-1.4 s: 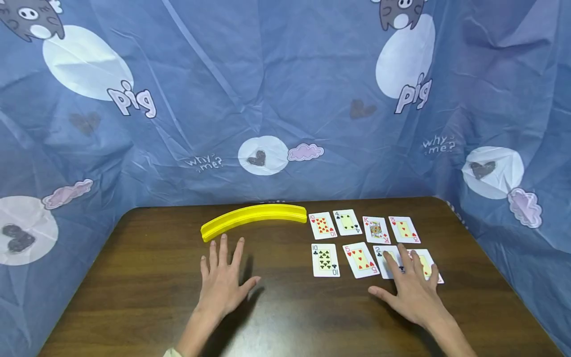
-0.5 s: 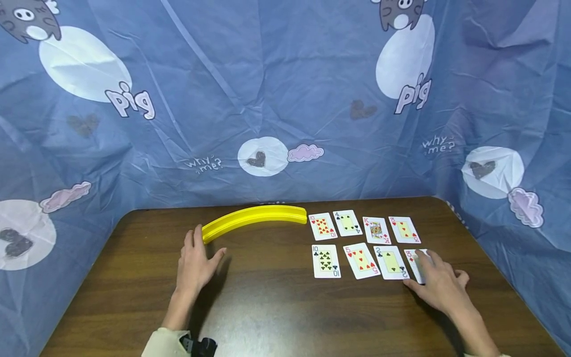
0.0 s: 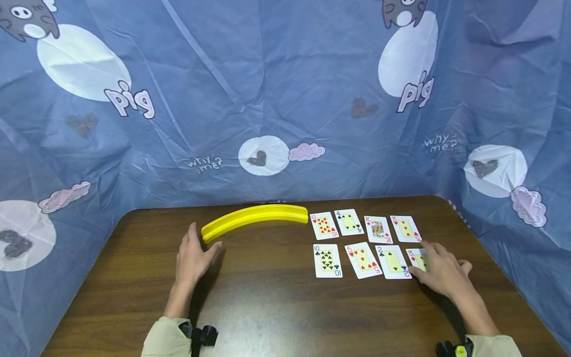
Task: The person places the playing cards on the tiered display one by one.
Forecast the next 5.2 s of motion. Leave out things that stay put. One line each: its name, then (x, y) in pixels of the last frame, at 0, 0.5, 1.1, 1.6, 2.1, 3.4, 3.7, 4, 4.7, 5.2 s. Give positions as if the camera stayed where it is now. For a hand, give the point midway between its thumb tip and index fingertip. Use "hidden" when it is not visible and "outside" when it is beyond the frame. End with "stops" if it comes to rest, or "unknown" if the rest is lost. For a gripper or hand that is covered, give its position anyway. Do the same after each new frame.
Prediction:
right hand: (407, 251) (403, 239) (398, 230) (395, 225) stops

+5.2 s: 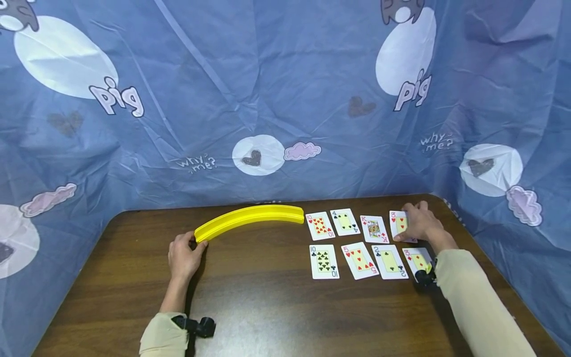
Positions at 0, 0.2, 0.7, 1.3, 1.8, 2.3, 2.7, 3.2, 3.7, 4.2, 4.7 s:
three of hearts card: (401, 224) (402, 224) (404, 226) (409, 230) (396, 217) (343, 211) (309, 212) (270, 216) (240, 212) (220, 211) (216, 211)
right hand: (391, 221) (391, 221) (395, 217) (405, 222) (393, 210) (342, 203) (308, 204) (271, 207) (243, 202) (222, 201) (216, 201)

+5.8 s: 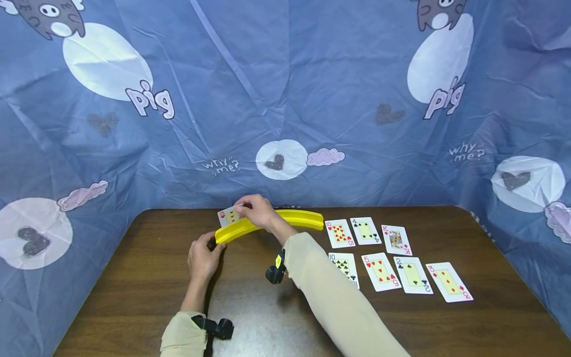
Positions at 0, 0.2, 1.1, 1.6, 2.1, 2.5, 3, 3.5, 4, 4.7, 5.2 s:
right hand: (235, 206) (235, 206) (257, 206) (282, 205) (305, 209) (331, 215) (382, 228) (415, 242) (430, 257) (432, 270) (433, 275)

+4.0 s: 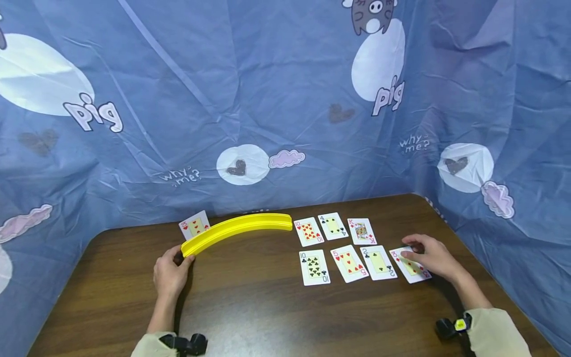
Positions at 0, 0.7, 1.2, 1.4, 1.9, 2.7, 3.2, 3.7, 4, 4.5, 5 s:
three of diamonds card: (410, 265) (409, 264) (408, 262) (408, 262) (409, 262) (418, 263) (420, 265) (417, 259) (404, 253) (378, 241) (351, 237)
right hand: (392, 245) (395, 257) (396, 261) (396, 261) (396, 258) (404, 257) (413, 252) (413, 248) (402, 242) (376, 231) (350, 227)

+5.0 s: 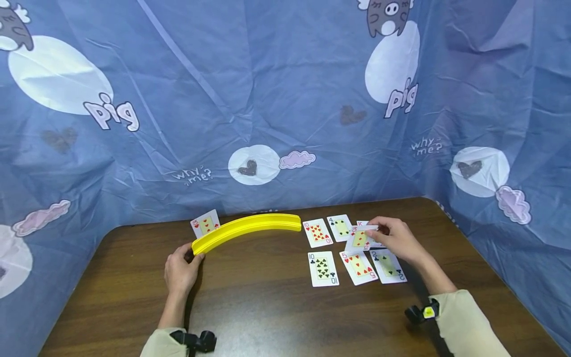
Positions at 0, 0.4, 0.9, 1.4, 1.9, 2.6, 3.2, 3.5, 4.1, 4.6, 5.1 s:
three of diamonds card: (361, 239) (336, 236) (308, 233) (274, 233) (248, 230) (218, 229) (209, 234) stops
right hand: (360, 229) (336, 226) (306, 223) (275, 221) (251, 218) (221, 217) (212, 223) (211, 224) (210, 227) (212, 223) (231, 216)

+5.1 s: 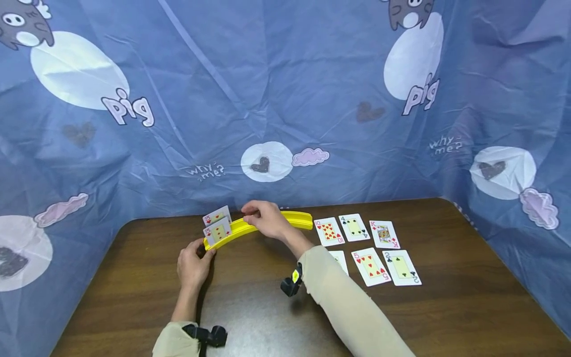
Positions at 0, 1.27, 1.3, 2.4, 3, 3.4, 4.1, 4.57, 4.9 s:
right hand: (243, 213) (316, 207) (319, 207) (372, 222) stops

